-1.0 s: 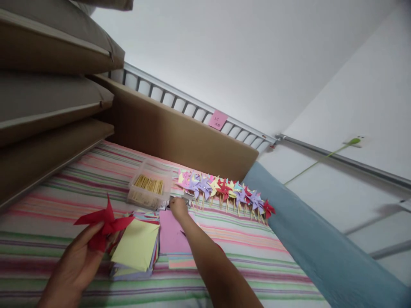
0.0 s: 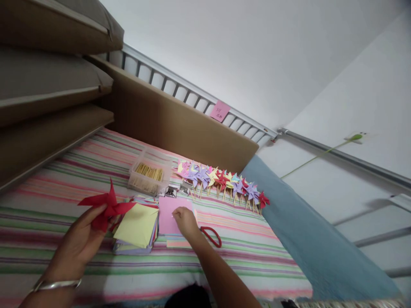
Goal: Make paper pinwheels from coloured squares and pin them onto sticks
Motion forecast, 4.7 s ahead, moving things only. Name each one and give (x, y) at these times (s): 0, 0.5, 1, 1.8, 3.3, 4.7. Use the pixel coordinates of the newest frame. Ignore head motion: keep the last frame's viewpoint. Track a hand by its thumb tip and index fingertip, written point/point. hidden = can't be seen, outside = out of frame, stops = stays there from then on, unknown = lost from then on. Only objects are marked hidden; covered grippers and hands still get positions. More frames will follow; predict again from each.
red paper pinwheel: (109, 206) (114, 208) (117, 208) (141, 207) (148, 209) (149, 213)
small metal pin: (173, 215) (172, 217) (171, 219) (146, 219) hidden hidden
left hand: (108, 208)/(108, 200) (111, 208)/(110, 200) (112, 206)/(110, 199) (144, 210)/(140, 212) (148, 213)/(149, 214) (149, 215)/(147, 218)
right hand: (173, 215)/(173, 214) (174, 214)/(172, 214) (173, 219)/(168, 221) (150, 218)/(145, 220) (151, 218)/(148, 219) (150, 214)/(152, 215)

